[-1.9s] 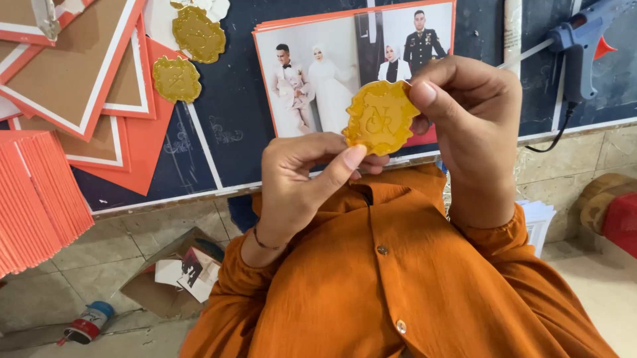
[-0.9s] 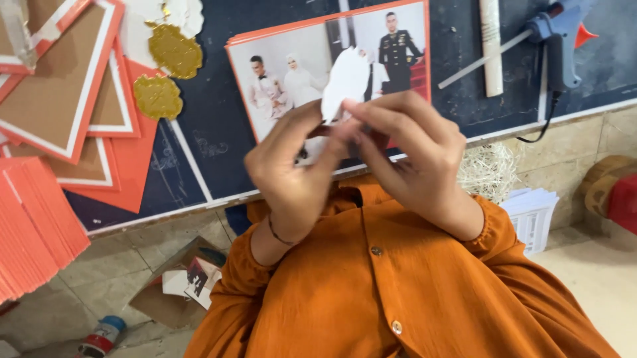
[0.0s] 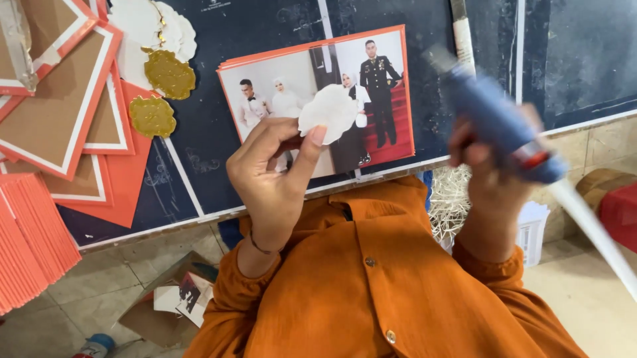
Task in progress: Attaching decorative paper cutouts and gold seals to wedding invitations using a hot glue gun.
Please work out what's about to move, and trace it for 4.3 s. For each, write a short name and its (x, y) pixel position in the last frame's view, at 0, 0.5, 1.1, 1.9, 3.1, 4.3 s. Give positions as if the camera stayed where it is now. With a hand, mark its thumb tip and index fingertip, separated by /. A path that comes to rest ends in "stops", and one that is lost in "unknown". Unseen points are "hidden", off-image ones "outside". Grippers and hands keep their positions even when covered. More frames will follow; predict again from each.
gold monogram seal: (327, 114) (318, 123) (309, 118) (311, 122) (303, 105) (339, 93)
blue hot glue gun: (495, 117) (407, 157) (407, 158) (412, 153) (545, 34) (508, 48)
left hand: (319, 131)/(313, 134) (311, 140)/(309, 139) (301, 138)/(295, 132) (300, 141)/(296, 139) (296, 129)/(288, 125) (297, 114)/(293, 111)
right hand: (477, 149)/(491, 114) (390, 180)/(406, 154) (389, 177)/(414, 161) (391, 173)/(415, 156) (522, 73)/(544, 55) (359, 100)/(364, 96)

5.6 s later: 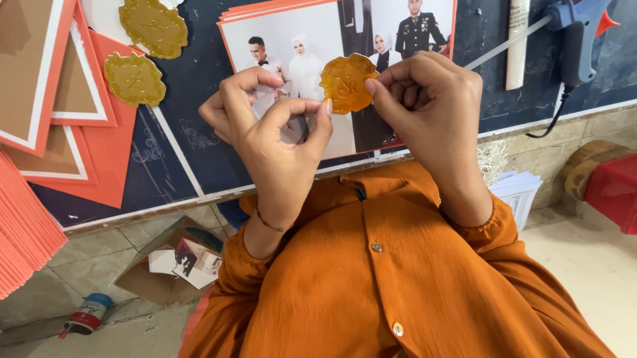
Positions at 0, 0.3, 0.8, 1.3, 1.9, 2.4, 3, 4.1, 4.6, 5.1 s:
gold monogram seal: (348, 84) (349, 85) (348, 84) (346, 84) (348, 85) (347, 84) hidden (346, 82) outside hidden
orange-bordered photo wedding invitation: (339, 80) (339, 80) (339, 80) (339, 80) (339, 80) (339, 80) (339, 80) (346, 74) outside hidden
left hand: (324, 94)/(318, 112) (325, 95)/(317, 113) (323, 92)/(316, 113) (322, 93)/(315, 116) (322, 92)/(315, 116) (321, 95)/(316, 115) (434, 94)/(410, 1) unknown
right hand: (373, 79)/(383, 93) (372, 81)/(383, 93) (370, 80)/(384, 95) (367, 79)/(387, 99) (367, 82)/(389, 101) (368, 83)/(390, 101) (443, 45)/(427, 42) (417, 85)/(453, 69) outside unknown

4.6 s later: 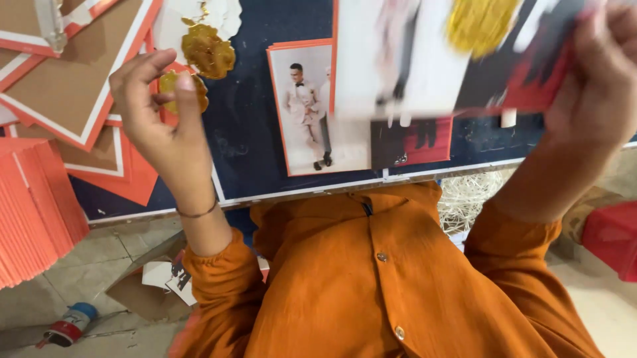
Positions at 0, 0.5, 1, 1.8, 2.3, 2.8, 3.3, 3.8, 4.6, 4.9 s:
gold monogram seal: (208, 52) (207, 44) (339, 109) (388, 117) (378, 115) (373, 118) (371, 121) (353, 110) (362, 118) (354, 113)
blue hot glue gun: (567, 63) (567, 63) (567, 63) (567, 63) (614, 82) (457, 160) (450, 157) (437, 165) (451, 156) (446, 157)
left hand: (180, 73)/(173, 56) (238, 58)/(176, 42) (352, 132)/(311, 81) (374, 129)/(366, 130) (365, 129)/(359, 128) (363, 132)/(354, 132) (361, 134)/(353, 136) (341, 128)/(332, 123) (350, 133)/(341, 127) (341, 131)/(332, 125)

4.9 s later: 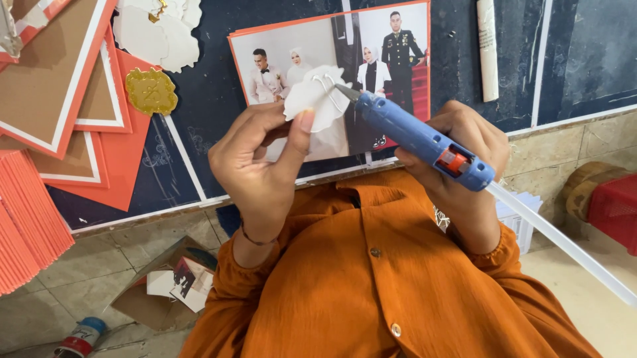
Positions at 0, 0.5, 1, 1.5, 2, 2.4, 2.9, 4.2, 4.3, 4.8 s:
gold monogram seal: (317, 97) (296, 91) (302, 87) (319, 97) (360, 66) (347, 87) (341, 90) (339, 98) stops
blue hot glue gun: (418, 136) (431, 138) (550, 22) (540, 34) stops
left hand: (305, 117)/(298, 113) (286, 109)/(279, 118) (294, 105)/(288, 100) (311, 112)/(305, 109) (302, 100)/(301, 98) (311, 98)/(309, 99) (314, 97)/(310, 109) (312, 102)/(309, 116) stops
right hand: (399, 150)/(429, 139) (418, 145)/(442, 130) (534, 57)/(568, 25) (315, 120)/(334, 116) (379, 71)/(385, 74) (367, 89)/(371, 89) (359, 88)/(373, 77) (353, 93)/(364, 88) (355, 93)/(363, 89) (355, 91)/(358, 86)

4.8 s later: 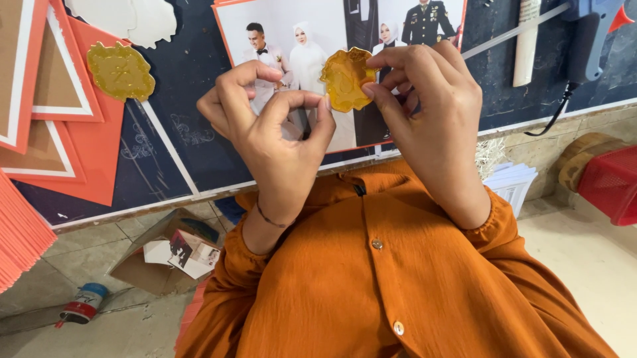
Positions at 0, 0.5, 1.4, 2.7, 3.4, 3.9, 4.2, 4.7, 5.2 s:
gold monogram seal: (347, 81) (348, 80) (349, 78) hidden hidden (350, 81) (350, 81) (355, 81) (361, 80)
orange-bordered photo wedding invitation: (339, 70) (339, 70) (339, 70) (339, 70) (339, 70) (339, 70) (339, 70) (346, 70) (369, 57)
right hand: (369, 74)/(374, 69) (375, 72)/(359, 53) (376, 69)/(355, 53) (531, 50)/(516, 57) (505, 62)/(492, 64) (480, 68)/(480, 56) (459, 73)/(460, 58) (421, 88)/(459, 53) (457, 97)/(479, 76)

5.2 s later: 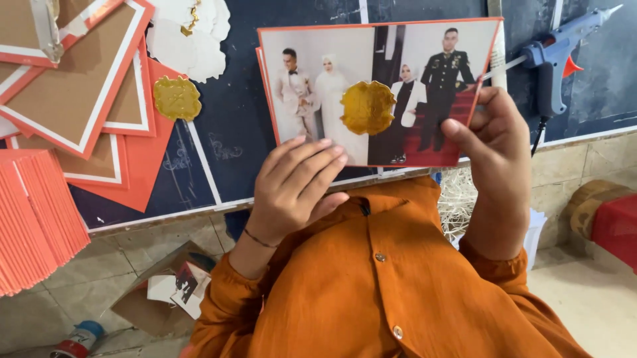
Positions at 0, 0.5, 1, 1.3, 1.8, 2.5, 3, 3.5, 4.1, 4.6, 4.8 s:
gold monogram seal: (176, 98) (176, 98) (163, 97) (186, 103) (202, 115) (299, 142) (366, 113) (347, 108) (353, 109) stops
blue hot glue gun: (556, 48) (556, 48) (556, 48) (556, 48) (556, 48) (556, 48) (556, 48) (556, 48) (595, 74) (431, 148) (430, 147)
left hand: (349, 197)/(346, 158) (213, 121)/(200, 108) (190, 105)/(156, 92) (220, 123)/(201, 101) (220, 115)/(185, 107) (289, 118)/(275, 99) (365, 139)/(368, 127) (335, 116)/(320, 141) (343, 118)/(337, 134) (343, 122)/(339, 139) (346, 123)/(340, 142)
right hand: (447, 124)/(464, 108) outside (489, 17)/outside (436, 63)/(455, 26) (429, 88)/(441, 57) (344, 148)/(332, 122) (383, 131)/(394, 134) (540, 72)/(575, 49) (557, 110)/(544, 98) (414, 165)/(433, 143) (414, 161)/(431, 144)

